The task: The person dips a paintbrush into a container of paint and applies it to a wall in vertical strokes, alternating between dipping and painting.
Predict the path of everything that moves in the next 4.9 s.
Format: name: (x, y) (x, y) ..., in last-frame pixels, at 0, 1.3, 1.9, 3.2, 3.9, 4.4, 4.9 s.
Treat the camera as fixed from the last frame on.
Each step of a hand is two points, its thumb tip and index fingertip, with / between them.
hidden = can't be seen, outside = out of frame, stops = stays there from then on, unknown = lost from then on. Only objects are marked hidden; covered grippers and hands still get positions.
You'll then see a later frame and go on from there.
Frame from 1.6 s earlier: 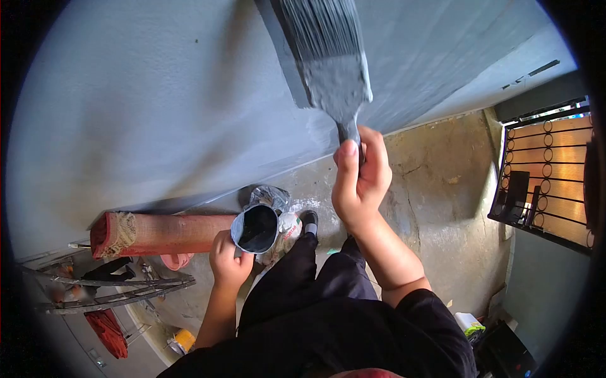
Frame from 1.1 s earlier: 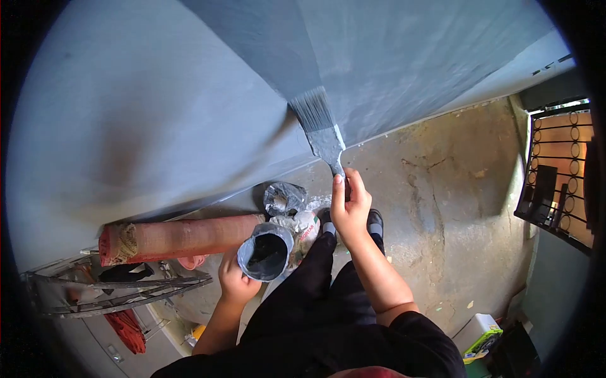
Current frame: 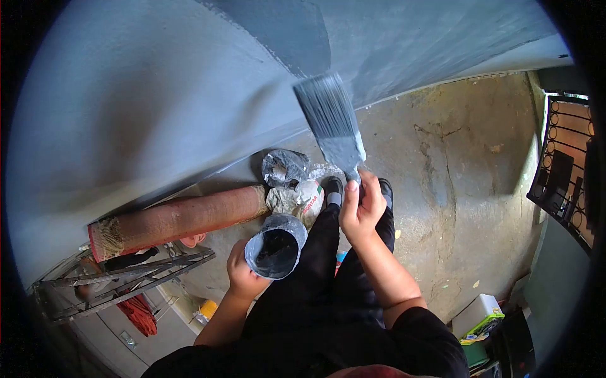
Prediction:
grey paint-covered paintbrush: (340, 147) (346, 136) (339, 122) (338, 115) (341, 122) (345, 123) (350, 126)
grey paint container with handle: (276, 248) (292, 250) (293, 251) (295, 251) (302, 239) (307, 228) (308, 217)
left hand: (275, 255)/(263, 243) (290, 255)/(279, 244) (291, 255)/(280, 245) (290, 256)/(280, 247) (299, 245)/(292, 235) (299, 231)/(296, 224) (300, 210)/(298, 206)
right hand: (350, 180)/(353, 174) (353, 160)/(355, 165) (347, 143)/(352, 149) (347, 136)/(349, 141) (346, 137)/(350, 142) (350, 135)/(353, 139) (356, 138)/(359, 141)

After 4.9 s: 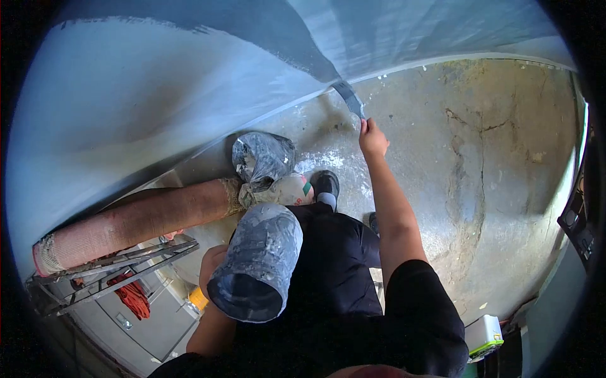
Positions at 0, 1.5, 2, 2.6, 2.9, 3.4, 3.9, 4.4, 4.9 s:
grey paint-covered paintbrush: (353, 102) (336, 107) (339, 119) (351, 117) (355, 84) (343, 65) (346, 114) (337, 116) (333, 108)
grey paint container with handle: (257, 264) (217, 333) (207, 345) (424, 219) (415, 152) (314, 159) (178, 178) (181, 176) (178, 182)
left hand: (243, 253)/(241, 244) (205, 336)/(193, 318) (206, 345)/(185, 329) (380, 231)/(372, 197) (377, 171)/(365, 146) (296, 185)/(278, 172) (198, 199)/(189, 197) (202, 196)/(193, 199) (200, 201)/(192, 202)
right hand: (362, 121)/(366, 125) (356, 149)/(362, 154) (353, 157)/(360, 164) (367, 144)/(373, 148) (370, 125)/(374, 121) (356, 140)/(356, 129) (340, 143)/(342, 150) (341, 145)/(344, 150) (338, 135)/(343, 141)

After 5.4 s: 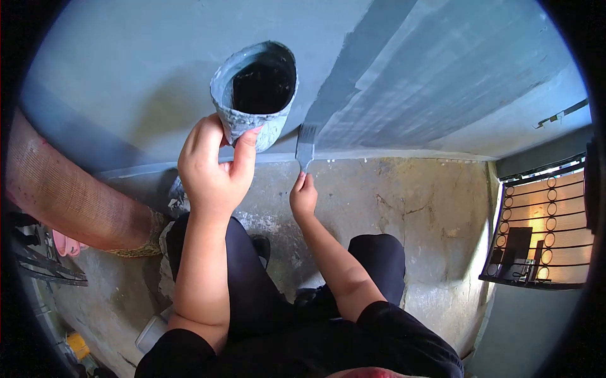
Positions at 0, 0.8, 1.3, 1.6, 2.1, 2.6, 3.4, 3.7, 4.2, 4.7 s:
grey paint-covered paintbrush: (305, 152) (310, 166) (305, 175) (297, 166) (303, 165) (303, 169) (325, 169) (326, 165) (351, 184) (379, 199)
grey paint container with handle: (254, 94) (257, 94) (250, 99) (250, 102) (256, 100) (254, 100) (260, 102) (268, 105) (322, 118) (442, 129)
left hand: (254, 128)/(238, 126) (255, 124)/(236, 128) (251, 130)/(231, 137) (250, 133)/(231, 138) (252, 132)/(233, 134) (252, 132)/(232, 133) (256, 135)/(232, 137) (262, 137)/(238, 140) (296, 153)/(281, 143) (419, 150)/(415, 135)
right hand: (301, 173)/(301, 181) (306, 187)/(302, 195) (300, 192)/(298, 199) (296, 180)/(296, 190) (300, 180)/(300, 190) (300, 185)/(300, 193) (332, 186)/(338, 189) (334, 179)/(340, 183) (361, 195)/(365, 202) (369, 197)/(371, 200)

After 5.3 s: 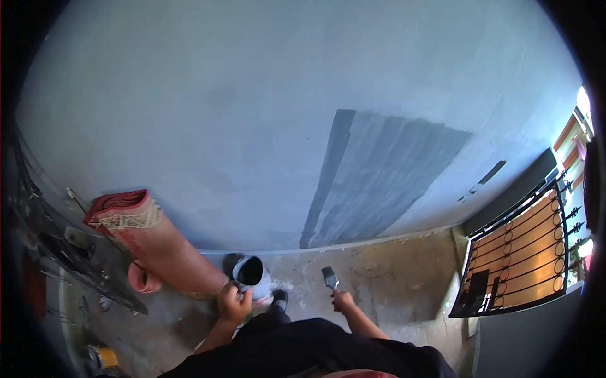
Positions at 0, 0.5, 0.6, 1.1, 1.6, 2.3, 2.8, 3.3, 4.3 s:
grey paint-covered paintbrush: (331, 282) (334, 176) (335, 153) (331, 146) (333, 151) (322, 179) (322, 170) (321, 171) (272, 228)
grey paint container with handle: (251, 275) (255, 241) (258, 231) (254, 224) (258, 220) (247, 224) (243, 232) (247, 230) (246, 227)
left hand: (250, 291)/(241, 290) (249, 255)/(241, 253) (251, 246)/(244, 241) (245, 235)/(242, 229) (252, 234)/(250, 224) (242, 238)/(239, 230) (238, 245)/(233, 237) (242, 244)/(238, 235) (234, 238)/(230, 229)
right hand: (331, 291)/(331, 300) (335, 202)/(336, 215) (332, 183)/(333, 198) (330, 176)/(331, 191) (330, 179)/(332, 193) (321, 200)/(324, 214) (320, 194)/(322, 208) (320, 195)/(322, 209) (301, 233)/(307, 227)

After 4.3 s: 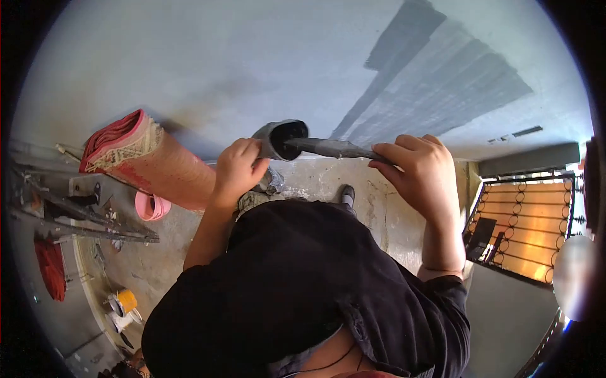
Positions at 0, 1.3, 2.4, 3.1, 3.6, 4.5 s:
grey paint-covered paintbrush: (336, 148) (323, 132) (372, 122) (394, 123) (391, 124) (388, 129)
grey paint container with handle: (281, 140) (314, 127) (370, 116) (392, 118) (389, 118) (383, 124)
left hand: (264, 157)/(259, 144) (299, 143)/(296, 131) (356, 128)/(357, 118) (381, 126)/(380, 116) (377, 127)/(376, 116) (366, 135)/(366, 122)
right hand: (381, 161)/(389, 153) (549, 278)/(544, 287) (541, 251)/(541, 255) (542, 258)/(539, 258) (543, 244)/(542, 248) unknown

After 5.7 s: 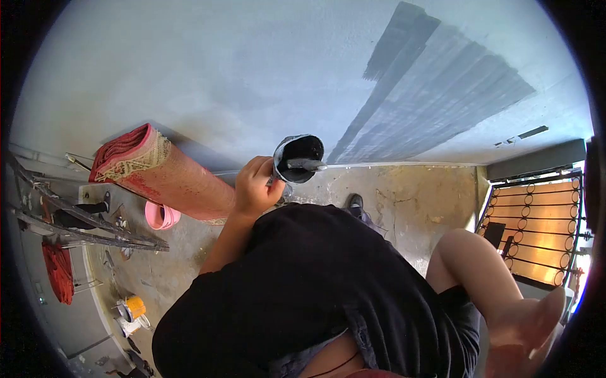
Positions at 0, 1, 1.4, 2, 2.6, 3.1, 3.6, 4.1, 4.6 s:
grey paint-covered paintbrush: (303, 164) (288, 188) (301, 192) (371, 213) (392, 236) (417, 245) (434, 230) (439, 241) (448, 260)
grey paint container with handle: (298, 159) (284, 182) (295, 187) (366, 209) (380, 232) (381, 221) (373, 212) (402, 230) (388, 236)
left hand: (280, 176)/(278, 162) (267, 195)/(263, 187) (281, 202)/(277, 194) (348, 229)/(347, 223) (364, 250)/(363, 243) (357, 236)/(362, 224) (353, 232)/(356, 217) (383, 243)/(386, 235) (369, 254)/(374, 242)

